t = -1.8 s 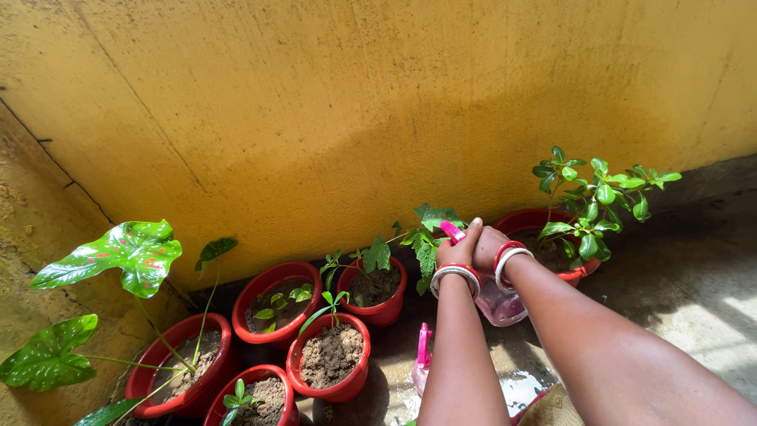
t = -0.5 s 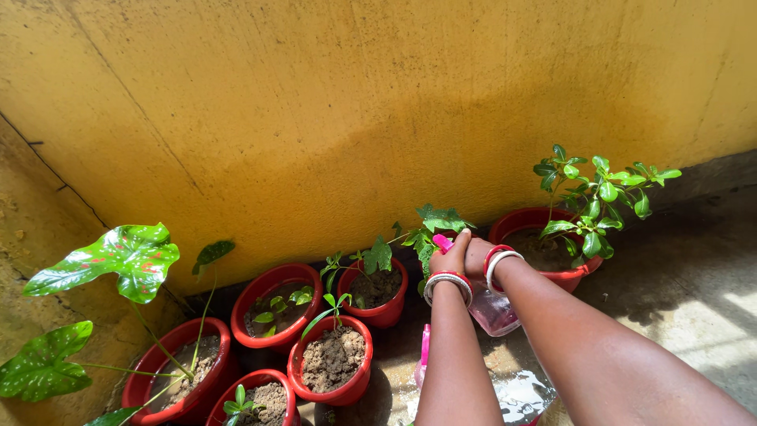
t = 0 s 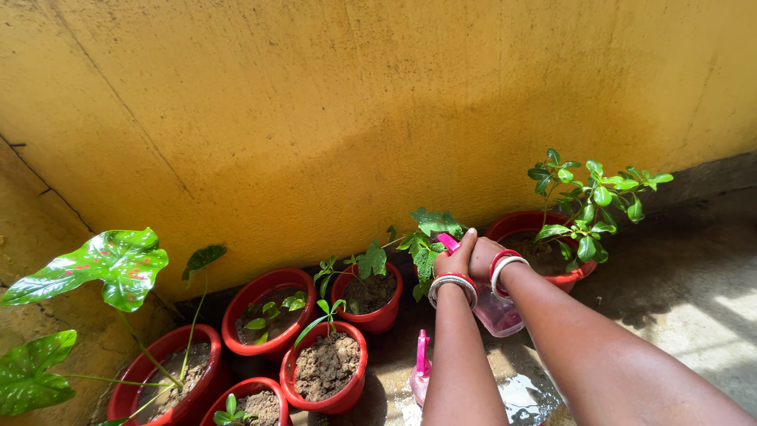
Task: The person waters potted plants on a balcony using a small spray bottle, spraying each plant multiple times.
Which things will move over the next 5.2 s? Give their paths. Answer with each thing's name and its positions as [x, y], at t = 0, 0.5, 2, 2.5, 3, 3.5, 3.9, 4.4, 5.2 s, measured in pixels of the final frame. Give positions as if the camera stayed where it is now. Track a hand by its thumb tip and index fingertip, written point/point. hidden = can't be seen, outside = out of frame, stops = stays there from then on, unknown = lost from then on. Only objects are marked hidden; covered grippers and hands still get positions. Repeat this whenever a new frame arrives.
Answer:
clear spray bottle with pink nozzle: [486, 297] [480, 299] [471, 295] [459, 302] [456, 297] [449, 280] [447, 274] [436, 270] [555, 262]
left hand: [473, 231]/[466, 247] [467, 231]/[458, 245] [458, 229]/[449, 244] [451, 239]/[446, 250] [449, 235]/[441, 251] [444, 214]/[431, 234] [439, 207]/[428, 222] [425, 201]/[417, 213] [548, 179]/[536, 187]
right hand: [460, 269]/[466, 264] [448, 270]/[451, 264] [439, 264]/[440, 258] [429, 273]/[434, 266] [428, 268]/[434, 261] [424, 251]/[427, 246] [419, 246]/[421, 240] [404, 239]/[408, 231] [517, 228]/[517, 213]

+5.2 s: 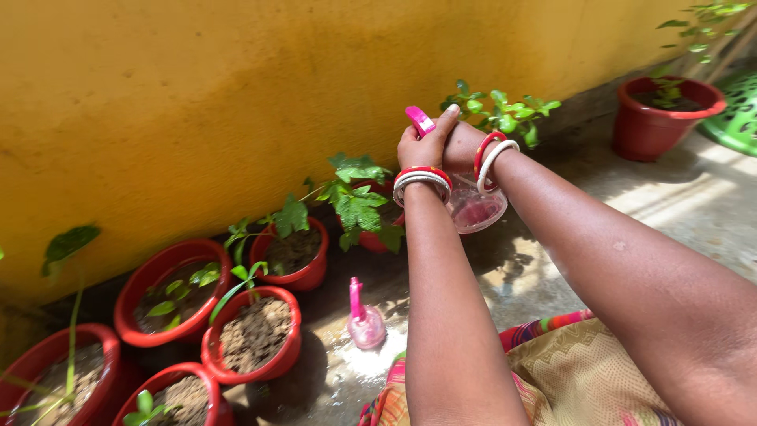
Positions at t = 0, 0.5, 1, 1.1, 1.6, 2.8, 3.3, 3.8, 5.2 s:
clear spray bottle with pink nozzle: [461, 189] [481, 161] [487, 181] [491, 181] [491, 196] [506, 194] stops
left hand: [447, 106]/[437, 118] [517, 80]/[488, 90] [510, 110]/[492, 119] [512, 108]/[494, 116] [512, 130]/[488, 137] [523, 127]/[498, 137] [527, 125]/[505, 133] [528, 126]/[509, 130] [532, 126]/[513, 133]
right hand: [424, 162]/[423, 147] [461, 118]/[457, 102] [465, 142]/[466, 132] [468, 138]/[471, 129] [471, 162]/[466, 151] [486, 163]/[485, 153] [485, 154]/[485, 145] stops

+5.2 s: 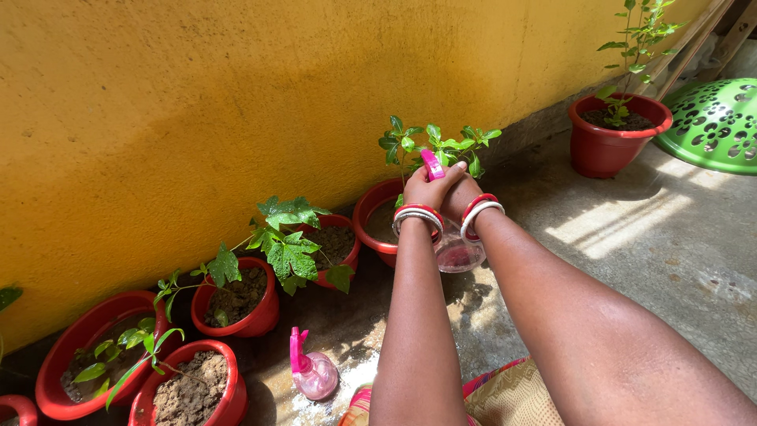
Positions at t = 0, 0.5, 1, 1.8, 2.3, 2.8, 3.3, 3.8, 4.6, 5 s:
clear spray bottle with pink nozzle: [452, 230] [452, 228] [452, 229] [458, 217] [442, 226] [467, 225] [475, 224] [475, 223] [476, 221] [464, 227]
left hand: [463, 165]/[450, 169] [463, 165]/[450, 168] [464, 165]/[451, 169] [488, 150]/[474, 155] [471, 160]/[456, 157] [494, 161]/[475, 167] [501, 160]/[483, 169] [500, 160]/[482, 168] [498, 159]/[478, 168] [484, 166]/[459, 169]
right hand: [430, 193]/[429, 180] [429, 197]/[425, 182] [432, 193]/[432, 180] [439, 184]/[439, 173] [424, 188]/[419, 180] [460, 188]/[452, 181] [462, 187]/[459, 184] [460, 185]/[455, 179] [462, 185]/[457, 179] [448, 195]/[440, 185]

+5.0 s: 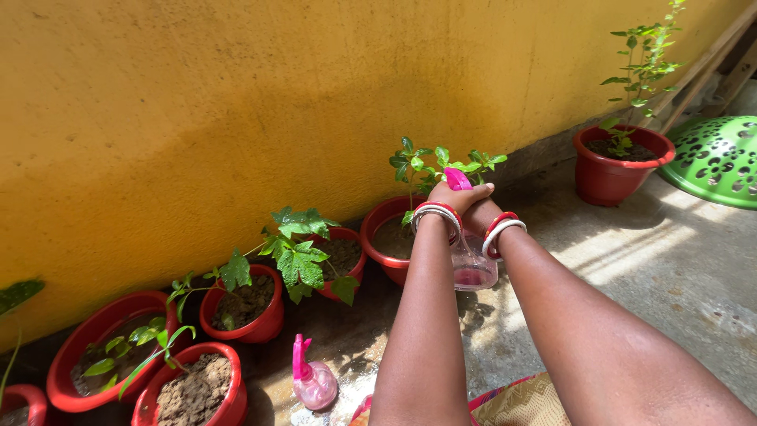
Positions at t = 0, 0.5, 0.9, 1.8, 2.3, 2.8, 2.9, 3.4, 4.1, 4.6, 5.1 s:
clear spray bottle with pink nozzle: [468, 246] [429, 256] [385, 268] [319, 306] [317, 304] [287, 330] [283, 337] [249, 367] [265, 348] [221, 410] [213, 404]
left hand: [491, 188]/[467, 190] [441, 197]/[423, 210] [396, 204]/[384, 218] [313, 240]/[313, 251] [309, 235]/[311, 245] [275, 260]/[279, 268] [266, 269]/[271, 278] [227, 300]/[230, 315] [231, 285]/[231, 312] [179, 334]/[201, 368] [166, 335]/[186, 366]
right hand: [455, 214]/[448, 204] [411, 222]/[408, 217] [361, 238]/[361, 232] [286, 278]/[288, 268] [284, 274]/[284, 261] [260, 299]/[258, 287] [253, 306]/[251, 295] [220, 336]/[219, 326] [234, 334]/[234, 326] [170, 411]/[179, 404] [171, 391]/[178, 382]

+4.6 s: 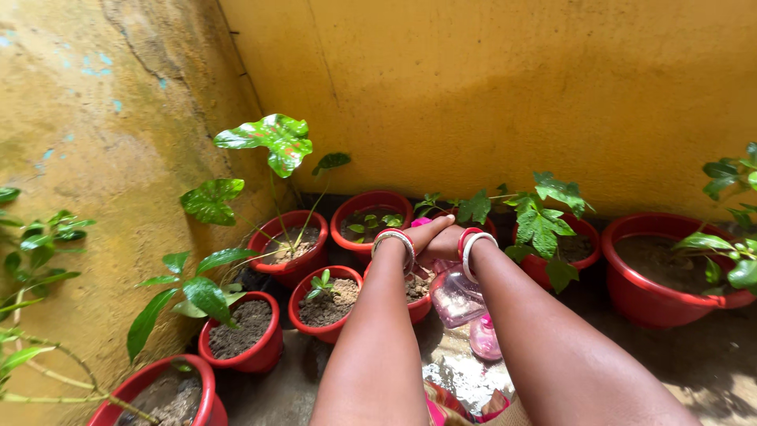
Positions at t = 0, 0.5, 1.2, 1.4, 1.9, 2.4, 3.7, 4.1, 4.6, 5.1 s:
clear spray bottle with pink nozzle: [451, 286] [442, 280] [390, 281] [386, 283] [396, 282] [332, 282] [300, 295] [305, 302] [301, 318] [333, 313]
left hand: [453, 217]/[446, 252] [442, 214]/[433, 245] [392, 219]/[391, 245] [390, 223]/[383, 248] [400, 225]/[393, 245] [337, 228]/[332, 231] [296, 235]/[297, 244] [294, 239]/[289, 255] [287, 252]/[290, 277] [302, 259]/[306, 285]
right hand: [424, 265]/[427, 265] [422, 255]/[425, 252] [366, 264]/[369, 261] [365, 261]/[369, 259] [373, 256]/[380, 256] [299, 256]/[303, 243] [261, 276]/[265, 262] [261, 281]/[262, 269] [269, 311]/[271, 311] [298, 298]/[300, 300]

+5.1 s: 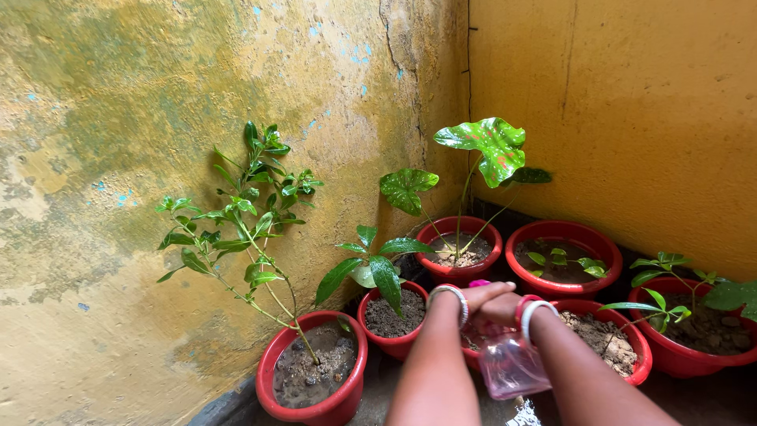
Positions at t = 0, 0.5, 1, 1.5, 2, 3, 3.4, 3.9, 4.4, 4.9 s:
clear spray bottle with pink nozzle: [505, 353] [546, 354] [531, 351] [443, 346] [409, 348] [415, 332] [378, 331] [325, 324] [304, 310] [303, 256]
left hand: [493, 283]/[478, 306] [502, 289]/[486, 315] [506, 290]/[489, 318] [451, 279]/[444, 311] [411, 279]/[404, 304] [417, 273]/[416, 291] [381, 274]/[380, 281] [332, 265]/[333, 273] [317, 246]/[305, 253] [300, 183]/[286, 189]
right hand: [472, 320]/[474, 323] [512, 321]/[507, 319] [495, 325]/[494, 329] [410, 321]/[414, 322] [373, 315]/[379, 309] [385, 309]/[390, 305] [341, 307]/[346, 293] [288, 296]/[294, 277] [265, 275]/[270, 253] [251, 225]/[252, 193]

